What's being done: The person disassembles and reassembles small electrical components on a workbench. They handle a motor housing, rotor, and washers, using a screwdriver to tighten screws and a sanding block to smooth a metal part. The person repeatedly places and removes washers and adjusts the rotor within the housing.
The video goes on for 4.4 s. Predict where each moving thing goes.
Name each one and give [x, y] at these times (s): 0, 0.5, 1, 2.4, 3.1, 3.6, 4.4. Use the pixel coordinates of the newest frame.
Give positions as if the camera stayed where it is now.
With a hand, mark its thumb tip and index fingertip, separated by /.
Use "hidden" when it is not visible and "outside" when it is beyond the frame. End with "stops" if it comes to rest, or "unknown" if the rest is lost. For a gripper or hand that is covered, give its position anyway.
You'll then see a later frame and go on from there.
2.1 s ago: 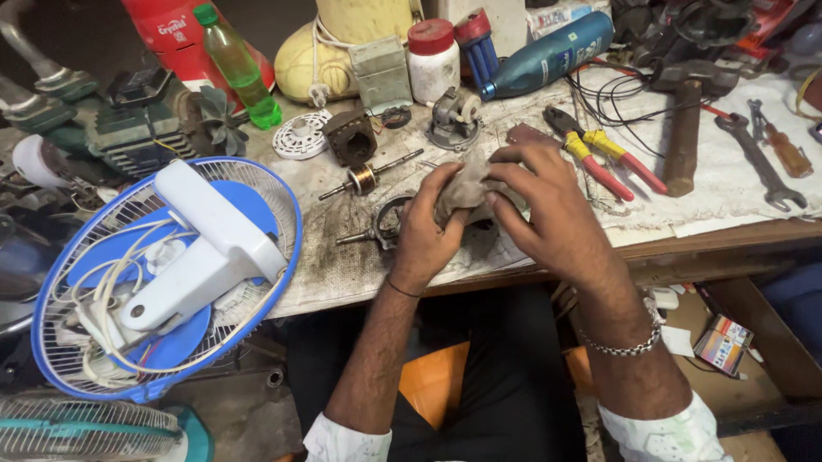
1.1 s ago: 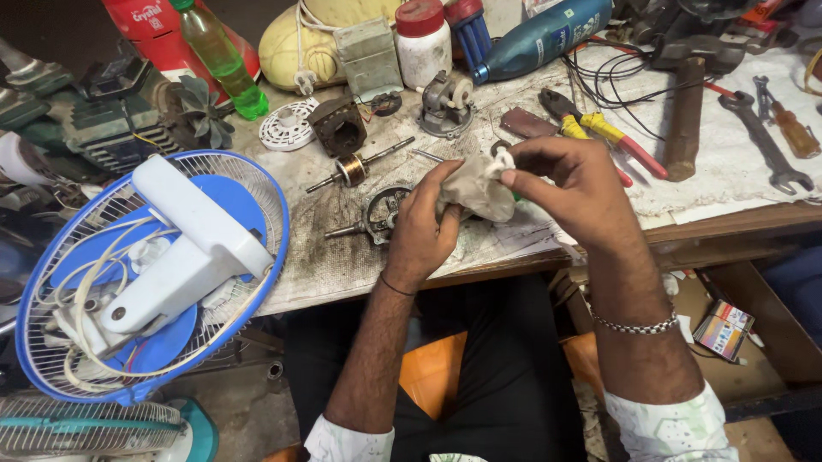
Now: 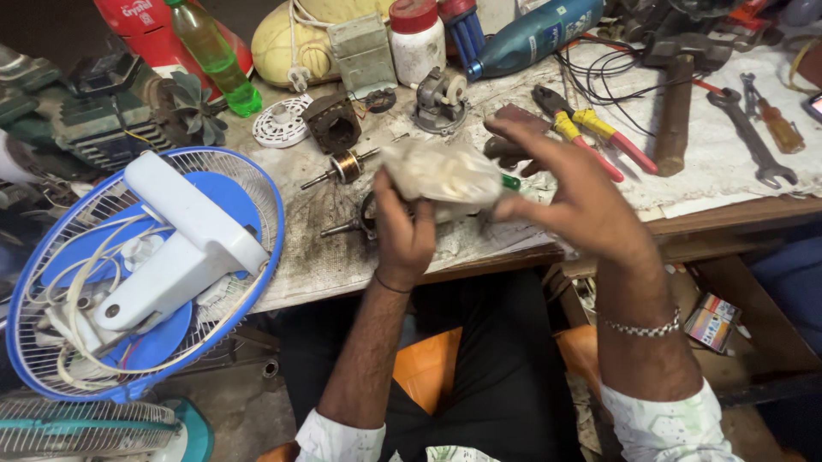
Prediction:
clear plastic bag of white washers: [439, 175] [682, 239] [636, 280] [575, 291] [575, 291] [575, 291] hidden
white felt washer: hidden hidden hidden [438, 189] [487, 180] [550, 133] [533, 128]
small metal bushing: hidden [505, 166] [505, 166] [505, 166] hidden hidden [527, 133]
wooden drawer: [704, 331] [704, 331] [704, 331] [651, 298] [689, 288] stops
left hand: [432, 196]/[402, 156] [472, 213]/[475, 182] [455, 209]/[467, 190] [438, 197]/[430, 165] [480, 190]/[483, 167] [485, 149]/[492, 142] [519, 139]/[529, 120]
right hand: [492, 205]/[487, 124] [692, 223]/[710, 176] [684, 256]/[684, 254] [637, 357]/[657, 326] [487, 199]/[486, 170] [550, 139]/[552, 124] [539, 132]/[541, 118]

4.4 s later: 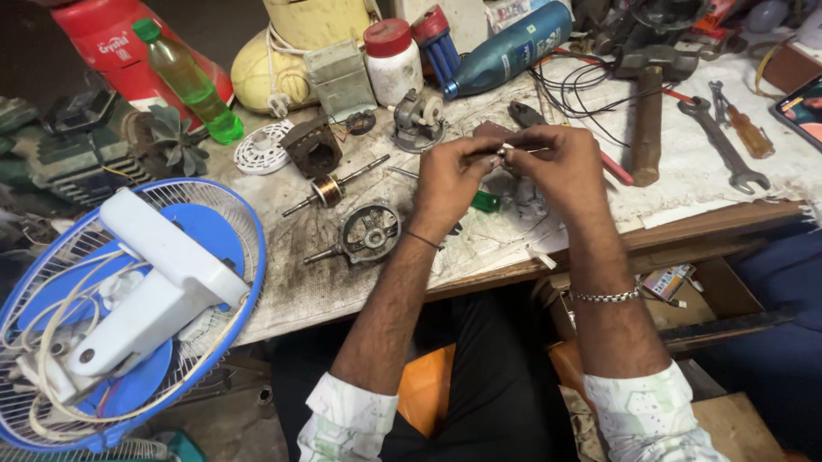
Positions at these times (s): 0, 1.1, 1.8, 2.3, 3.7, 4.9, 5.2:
white felt washer: [505, 150] [491, 143] [495, 146] [499, 149] [474, 160] [454, 168] [454, 168]
small metal bushing: [500, 155] [479, 152] [483, 156] [488, 159] [472, 167] [349, 240] hidden
left hand: [492, 161]/[500, 142] [478, 156]/[480, 133] [479, 160]/[479, 136] [481, 162]/[484, 144] [454, 158]/[446, 133] [306, 217]/[312, 207] [309, 217]/[315, 209]
right hand: [511, 154]/[512, 140] [485, 155]/[488, 133] [490, 154]/[492, 134] [498, 160]/[492, 144] [472, 175]/[472, 143] [366, 235]/[351, 224] [370, 239]/[363, 234]

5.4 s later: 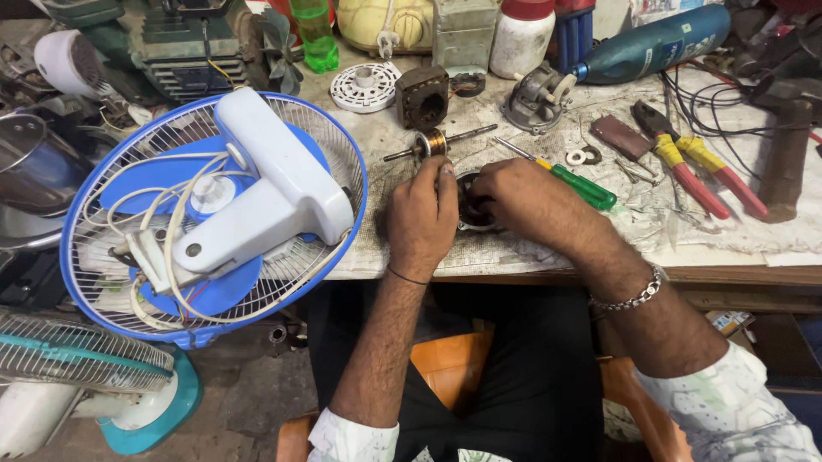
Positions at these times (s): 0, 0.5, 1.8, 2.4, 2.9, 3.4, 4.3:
round metal motor housing with pivot pin: [474, 201] [475, 203] [498, 207] [490, 204] [490, 208] [480, 211] [480, 212]
dark metal retaining plate: hidden hidden hidden [579, 200] [520, 210] [481, 213] [477, 213]
left hand: [448, 169]/[450, 162] [456, 175]/[451, 165] [521, 230]/[491, 153] [490, 179]/[469, 171] [477, 199]/[471, 181] [463, 197]/[456, 203] [463, 199]/[455, 202]
right hand: [491, 206]/[484, 201] [504, 209]/[489, 206] [585, 199]/[588, 172] [583, 207]/[585, 180] [534, 221]/[542, 192] [494, 228]/[493, 204] [489, 214]/[495, 192]

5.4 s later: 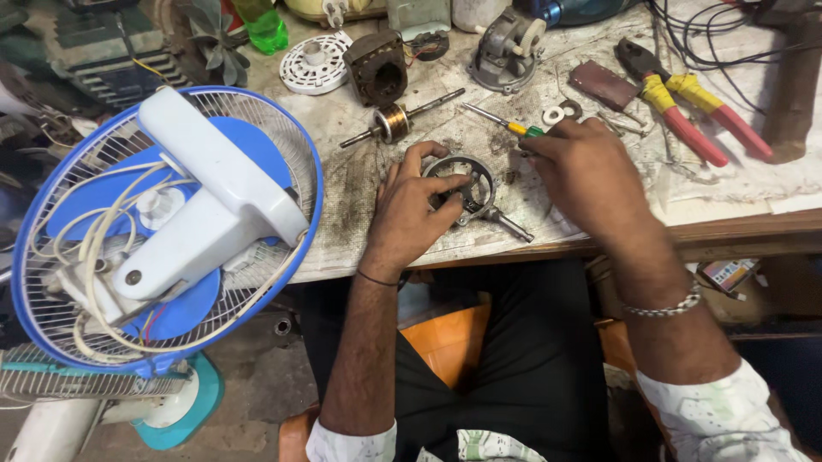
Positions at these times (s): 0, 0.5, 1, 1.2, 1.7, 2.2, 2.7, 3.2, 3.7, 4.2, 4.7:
dark metal retaining plate: [459, 193] [455, 196] [453, 195] [451, 195] [450, 193] [446, 194] [444, 195] stops
left hand: [460, 206]/[467, 182] [458, 209]/[466, 182] [461, 206]/[462, 183] [460, 205]/[463, 184] [460, 206]/[460, 181] [459, 202]/[455, 181] [461, 204]/[453, 185] stops
right hand: [535, 161]/[529, 145] [488, 198]/[488, 183] [471, 205]/[478, 186] [469, 203]/[474, 187] [472, 203]/[479, 189] [470, 198]/[478, 184] [474, 195]/[479, 183] [473, 201]/[480, 185] [470, 205]/[479, 193] [480, 202]/[489, 203] [472, 200]/[478, 199]

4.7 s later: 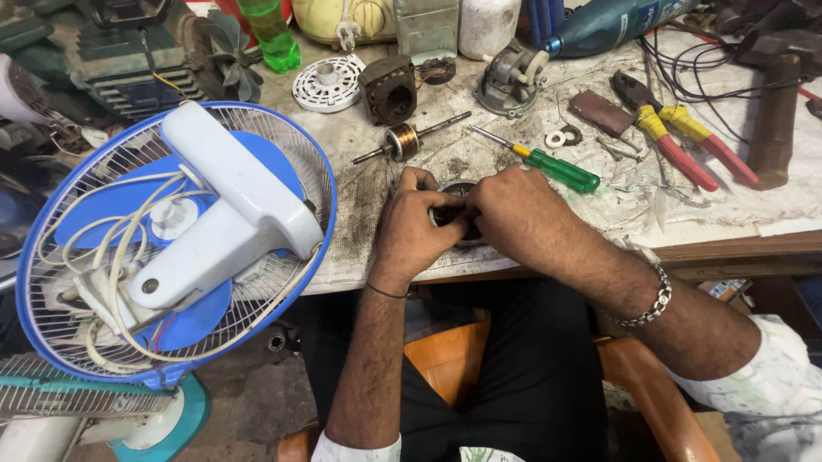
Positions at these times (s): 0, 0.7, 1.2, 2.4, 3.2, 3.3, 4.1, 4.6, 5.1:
right hand: [482, 218]/[489, 217] [490, 220]/[494, 212] [486, 214]/[484, 215] [509, 195]/[503, 183] [487, 218]/[484, 203] [487, 219]/[484, 203] [486, 223]/[495, 211] [487, 221]/[488, 204] [488, 223]/[495, 207]

